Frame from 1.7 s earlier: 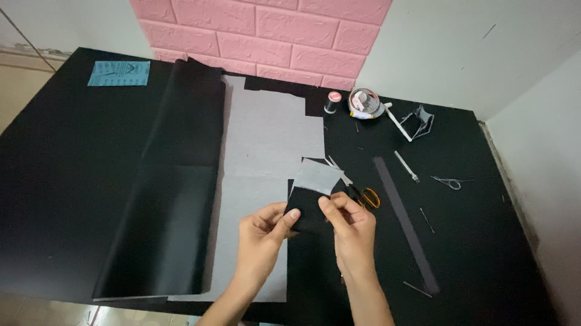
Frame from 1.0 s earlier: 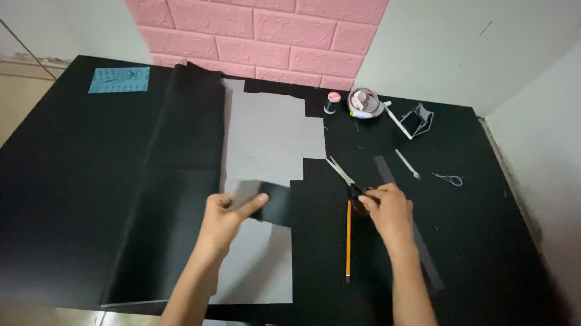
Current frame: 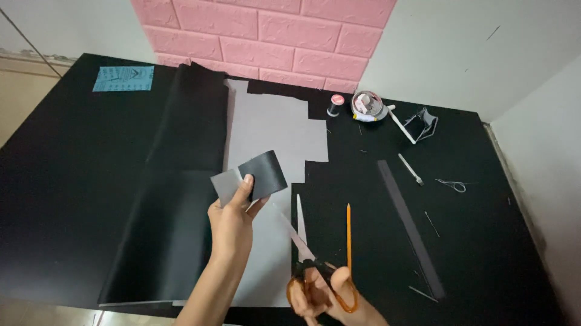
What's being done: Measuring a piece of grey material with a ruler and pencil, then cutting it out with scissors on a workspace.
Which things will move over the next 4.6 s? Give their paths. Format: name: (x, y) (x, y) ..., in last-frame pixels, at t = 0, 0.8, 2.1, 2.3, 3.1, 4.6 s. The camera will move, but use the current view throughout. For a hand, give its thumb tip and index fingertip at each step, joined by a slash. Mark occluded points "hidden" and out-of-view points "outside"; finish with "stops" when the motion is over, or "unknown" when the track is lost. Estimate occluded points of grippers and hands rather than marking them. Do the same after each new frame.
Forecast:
small black and grey material piece: (250, 179) (266, 190) (262, 187) (266, 185) (276, 193) (280, 222)
orange-handled scissors: (305, 253) (317, 228) (298, 226) (305, 226) (308, 220) (341, 208)
left hand: (249, 180)/(249, 178) (264, 192)/(263, 187) (264, 188)/(263, 189) (269, 188)/(266, 186) (277, 194)/(275, 195) (274, 222)/(269, 237)
right hand: (349, 267)/(307, 303) (355, 244)/(308, 281) (308, 238)/(302, 273) (316, 241)/(304, 275) (312, 238)/(302, 268) (310, 224)/(310, 220)

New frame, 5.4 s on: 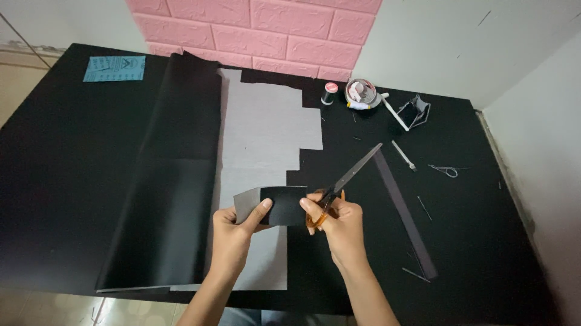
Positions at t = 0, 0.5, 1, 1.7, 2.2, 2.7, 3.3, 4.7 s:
small black and grey material piece: (273, 205) (273, 201) (284, 198) (287, 195) (290, 198) (291, 198) (289, 198) (295, 164)
orange-handled scissors: (338, 187) (342, 187) (355, 190) (362, 189) (366, 189) (368, 189) (367, 191) (371, 168)
left hand: (268, 203)/(266, 216) (269, 206)/(255, 213) (305, 200)/(302, 210) (302, 198)/(294, 201) (297, 187)/(288, 204) (292, 188)/(283, 213) (288, 185)/(277, 213) (318, 174)/(310, 189)
right hand: (303, 202)/(304, 203) (306, 201)/(307, 202) (314, 200)/(319, 199) (318, 199)/(323, 201) (321, 200)/(328, 204) (322, 200)/(328, 202) (319, 200)/(326, 200) (351, 184)/(335, 188)

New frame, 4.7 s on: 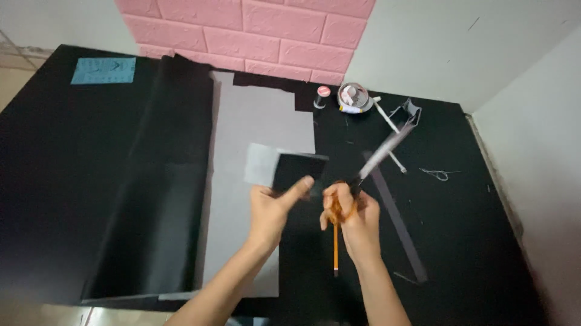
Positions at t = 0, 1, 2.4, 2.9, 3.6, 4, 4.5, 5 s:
small black and grey material piece: (286, 171) (269, 144) (260, 149) (266, 152) (265, 152) (265, 151) (264, 151) (271, 160)
orange-handled scissors: (362, 175) (312, 186) stops
left hand: (309, 181)/(302, 196) (296, 147)/(290, 156) (291, 150)/(271, 177) (295, 155)/(283, 170) (295, 155)/(279, 181) (295, 154)/(278, 182) (293, 155)/(277, 182) (298, 163)/(289, 172)
right hand: (342, 191)/(327, 195) (303, 208)/(308, 219) (303, 216)/(304, 225) (300, 211)/(302, 222) (300, 211)/(303, 224) (299, 213)/(303, 225) (296, 217)/(300, 224) (299, 213)/(304, 223)

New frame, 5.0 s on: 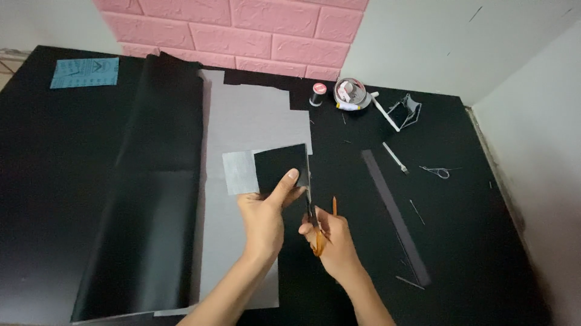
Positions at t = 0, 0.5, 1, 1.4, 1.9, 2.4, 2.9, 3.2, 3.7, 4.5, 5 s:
small black and grey material piece: (266, 170) (264, 171) (273, 176) (275, 175) (281, 178) (279, 182) (306, 195) (305, 204) (306, 213) (309, 208) (303, 204)
orange-handled scissors: (310, 197) (307, 198) (313, 193) (314, 192) (319, 191) (333, 186) (368, 192) (373, 211) (364, 204) (367, 207) (350, 213)
left hand: (295, 173)/(285, 182) (293, 176)/(285, 180) (301, 180)/(291, 196) (303, 181)/(291, 198) (308, 186)/(273, 215) (304, 188)/(282, 194) (304, 211)/(299, 219) (301, 213)/(298, 213) (302, 220)/(300, 219) (304, 213)/(305, 214) (294, 201)/(299, 204)
right hand: (298, 223)/(303, 233) (298, 223)/(300, 233) (303, 220)/(305, 231) (304, 218)/(304, 229) (308, 214)/(309, 228) (319, 206)/(318, 223) (325, 202)/(331, 203) (327, 213)/(332, 215) (317, 216)/(324, 216) (320, 210)/(330, 212) (314, 220)/(317, 215)

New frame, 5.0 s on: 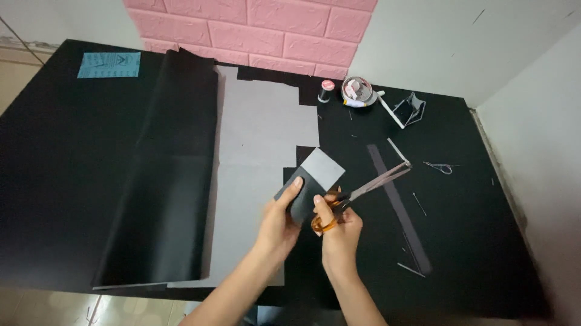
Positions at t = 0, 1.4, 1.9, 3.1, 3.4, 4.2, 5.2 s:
small black and grey material piece: (310, 186) (297, 160) (294, 158) (300, 164) (300, 166) (303, 168) (305, 206)
orange-handled scissors: (354, 195) (318, 200) (315, 200) (318, 197) (317, 197) (317, 194) (354, 194)
left hand: (301, 182)/(306, 186) (297, 160)/(293, 163) (294, 158)/(291, 163) (299, 166)/(294, 173) (301, 167)/(293, 177) (302, 170)/(298, 179) (305, 210)/(304, 217)
right hand: (320, 201)/(323, 197) (310, 219)/(318, 234) (308, 222)/(315, 235) (309, 222)/(313, 231) (310, 218)/(315, 231) (311, 219)/(311, 230) (320, 209)/(328, 221)

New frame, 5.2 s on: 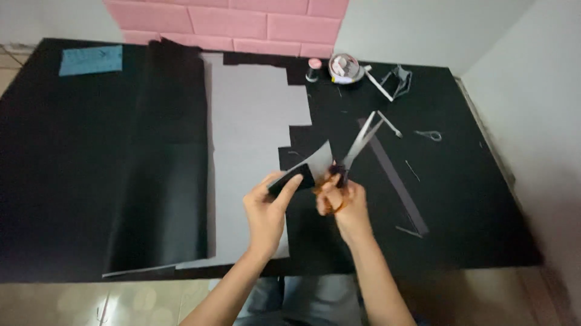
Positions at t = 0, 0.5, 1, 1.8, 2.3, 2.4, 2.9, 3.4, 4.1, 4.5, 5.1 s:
small black and grey material piece: (301, 174) (299, 164) (271, 78) (267, 96) (255, 92) (246, 97) (268, 153) (281, 138) (276, 140) (252, 126) (261, 148)
orange-handled scissors: (348, 161) (335, 139) (325, 62) (328, 68) (322, 72) (319, 80) (329, 90) (336, 95) (336, 103) (316, 137) (324, 166)
left hand: (301, 177)/(301, 184) (307, 170)/(305, 167) (283, 84)/(283, 91) (289, 105)/(280, 113) (282, 102)/(272, 113) (262, 108)/(251, 119) (259, 121)/(274, 110) (296, 119)/(291, 127) (297, 119)/(294, 124) (269, 109)/(273, 114) (284, 127)/(288, 127)
right hand: (316, 179)/(325, 190) (307, 166)/(324, 170) (295, 95)/(306, 93) (293, 102)/(303, 101) (283, 99)/(293, 98) (283, 101)/(291, 105) (295, 128)/(302, 132) (301, 122)/(308, 121) (299, 128)/(307, 126) (321, 160)/(316, 168) (327, 190)/(338, 198)

